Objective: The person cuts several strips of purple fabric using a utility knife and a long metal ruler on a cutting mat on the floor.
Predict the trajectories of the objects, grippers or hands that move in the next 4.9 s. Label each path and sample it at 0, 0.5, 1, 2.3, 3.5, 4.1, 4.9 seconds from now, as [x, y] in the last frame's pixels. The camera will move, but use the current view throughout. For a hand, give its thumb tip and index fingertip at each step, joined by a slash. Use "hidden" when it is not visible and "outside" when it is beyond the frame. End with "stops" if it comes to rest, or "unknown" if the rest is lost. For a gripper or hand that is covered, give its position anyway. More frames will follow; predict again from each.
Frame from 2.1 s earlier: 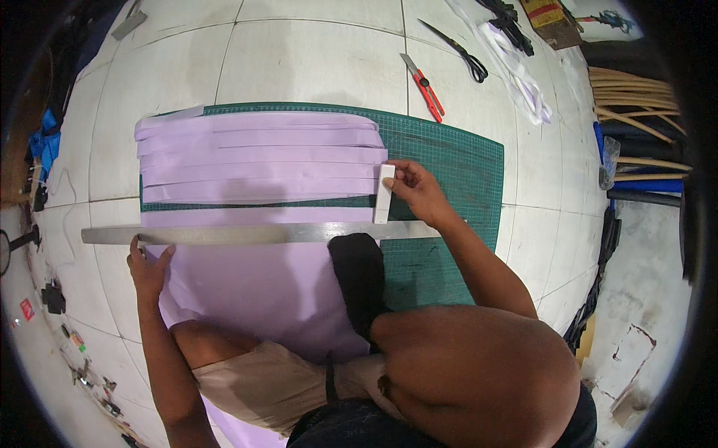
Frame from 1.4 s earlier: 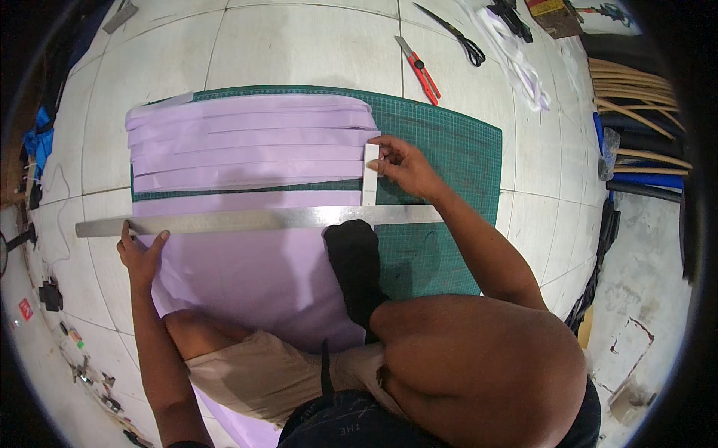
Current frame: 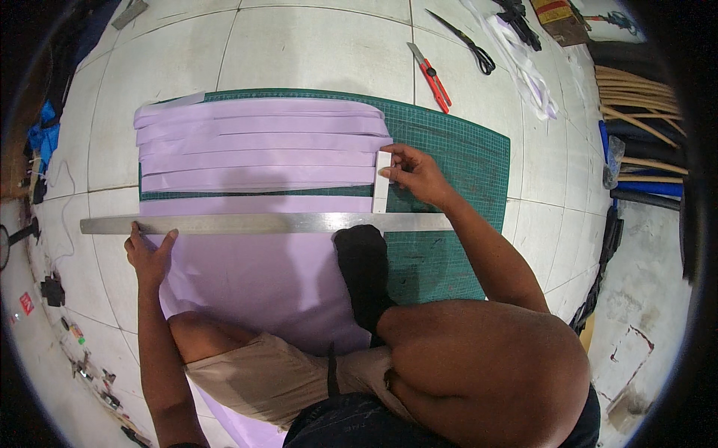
long metal ruler: [264, 223] [264, 227] [243, 217] [232, 214] [248, 221] stops
red utility knife: [431, 77] [431, 77] [431, 77] [431, 77] [430, 71] [302, 71] [160, 215]
small white measuring template: [381, 183] [381, 182] [216, 162] [150, 185] [248, 130] stops
left hand: [172, 236]/[132, 224] [175, 239]/[135, 227] [182, 232]/[139, 222] [186, 232]/[144, 222] [166, 234]/[133, 218] [168, 229]/[129, 212] [171, 230]/[142, 200]
right hand: [383, 173]/[381, 154] [386, 175]/[385, 155] [239, 137]/[246, 121] [158, 167]/[166, 152] [412, 84]/[441, 71] [309, 91]/[318, 83] [180, 217]/[181, 208]

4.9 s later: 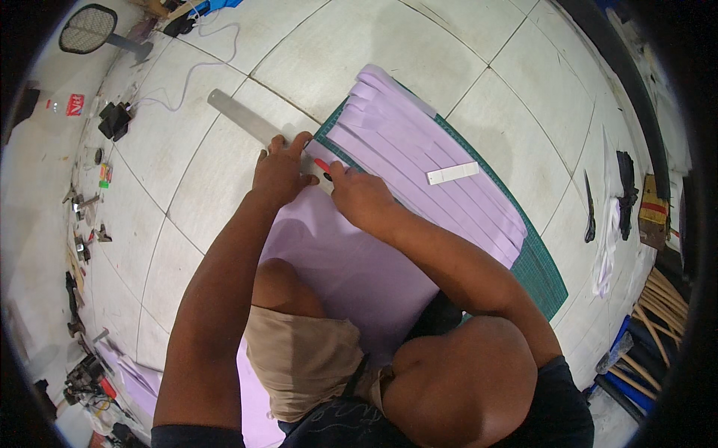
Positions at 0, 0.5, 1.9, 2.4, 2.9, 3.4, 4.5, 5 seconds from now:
red utility knife: [322, 166] [375, 206] [416, 222] [325, 164] [342, 180] [472, 290] [348, 187] [322, 167]
right hand: [339, 183]/[343, 176] [392, 223]/[391, 211] [429, 242]/[434, 229] [343, 184]/[348, 175] [361, 198]/[361, 187] [485, 303]/[484, 295] [365, 207]/[371, 200] [342, 187]/[345, 178]

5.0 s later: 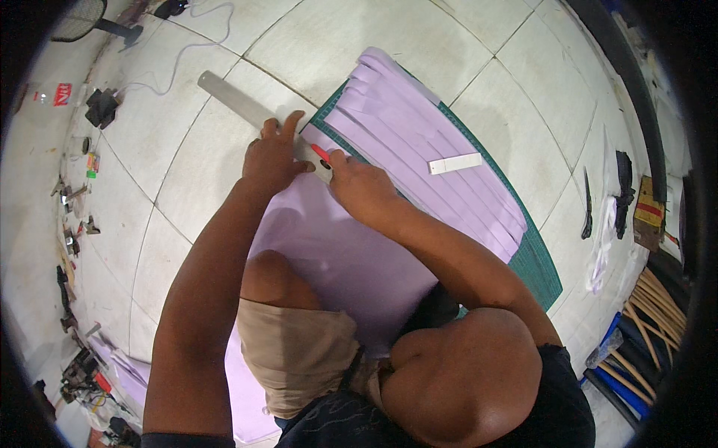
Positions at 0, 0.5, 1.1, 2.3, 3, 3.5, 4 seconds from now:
red utility knife: [320, 153] [361, 180] [488, 301] [325, 154] [326, 156] [441, 253] [490, 300]
left hand: [308, 167]/[298, 115] [307, 165]/[310, 126] [296, 160]/[301, 122] [308, 166]/[293, 116] [306, 167]/[305, 127] [301, 162]/[303, 124] [296, 161]/[298, 120]
right hand: [339, 174]/[343, 165] [382, 200]/[381, 189] [495, 313]/[496, 305] [339, 180]/[347, 169] [349, 179]/[348, 166] [459, 271]/[458, 260] [502, 314]/[505, 307]

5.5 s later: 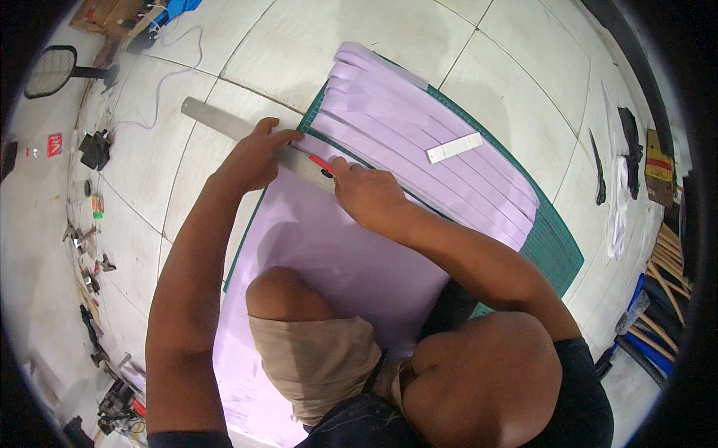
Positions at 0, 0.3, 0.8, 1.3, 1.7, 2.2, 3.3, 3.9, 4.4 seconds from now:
red utility knife: [322, 165] [315, 162] [450, 241] [507, 285] [548, 267] [459, 249] [317, 162] [430, 230] [496, 279]
purple fabric strip: [322, 150] [322, 150] [322, 150] [322, 150] [322, 150] [407, 206] [323, 152] [408, 200] [408, 204]
left hand: [270, 156]/[296, 135] [280, 159]/[294, 134] [276, 157]/[293, 130] [282, 153]/[286, 126] [300, 141]/[280, 131] [292, 137]/[279, 132] [300, 140]/[286, 132] [301, 128]/[287, 125] [290, 126]/[279, 124]
right hand: [344, 182]/[347, 172] [345, 182]/[342, 169] [471, 259]/[469, 247] [523, 301]/[523, 292] [538, 284]/[545, 281] [464, 267]/[470, 255] [347, 183]/[346, 171] [452, 250]/[447, 231] [511, 296]/[510, 286]

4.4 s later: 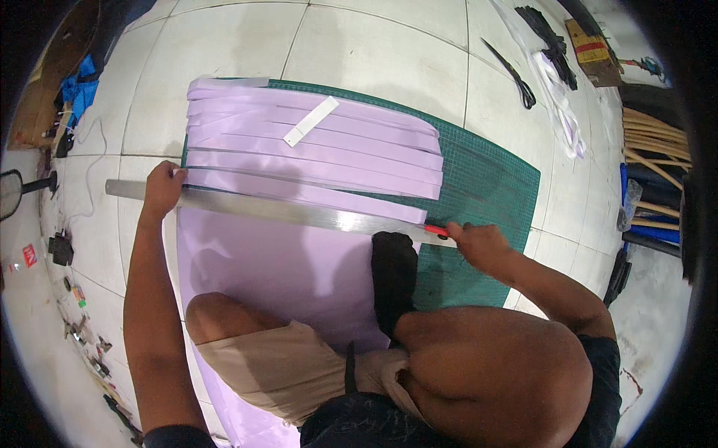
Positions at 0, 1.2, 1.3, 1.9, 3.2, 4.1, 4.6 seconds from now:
red utility knife: [435, 231] [297, 210] [296, 208] [334, 213] [433, 191] [449, 224] [445, 230]
left hand: [184, 172]/[177, 173] [189, 169]/[182, 173] [189, 169]/[182, 174] [183, 170]/[177, 172] [192, 175]/[187, 170] [179, 187]/[163, 182] [191, 198]/[170, 186]
right hand: [460, 241]/[454, 231] [323, 219]/[315, 202] [323, 219]/[316, 202] [361, 221]/[348, 209] [416, 211]/[435, 206] [437, 249]/[453, 231] [432, 257]/[451, 240]

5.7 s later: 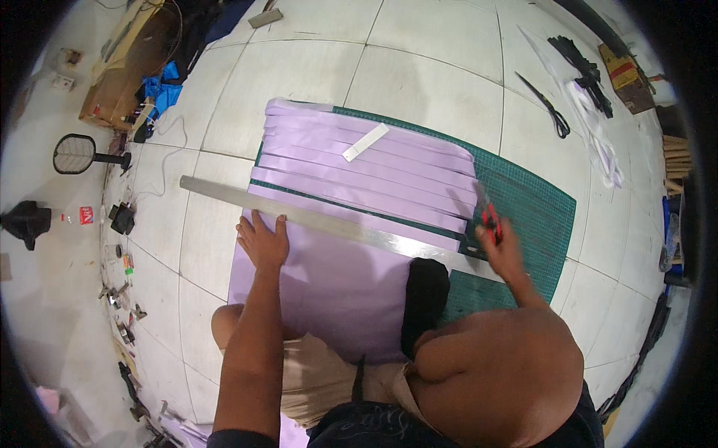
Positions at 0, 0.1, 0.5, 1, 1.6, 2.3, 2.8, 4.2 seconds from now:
long metal ruler: [346, 230] [346, 230] [346, 230] [346, 230] [365, 236] [368, 238] [366, 238] [283, 216]
red utility knife: [489, 215] [479, 180] [385, 132] [426, 106] [483, 196] [472, 193] [470, 195] [278, 128]
small white measuring template: [366, 142] [366, 142] [361, 148] [388, 119] [455, 225] [453, 227] [453, 227] [267, 176]
left hand: [282, 218]/[252, 212] [277, 225]/[247, 217] [281, 233]/[252, 223] [276, 237]/[247, 227] [357, 255]/[346, 228] [386, 257]/[372, 233] [387, 257]/[372, 234] [278, 215]/[245, 198]
right hand: [477, 233]/[489, 230] [468, 198]/[476, 191] [387, 145]/[388, 127] [402, 131]/[406, 119] [464, 211]/[467, 202] [459, 209]/[459, 201] [458, 211]/[459, 204] [271, 154]/[280, 150]

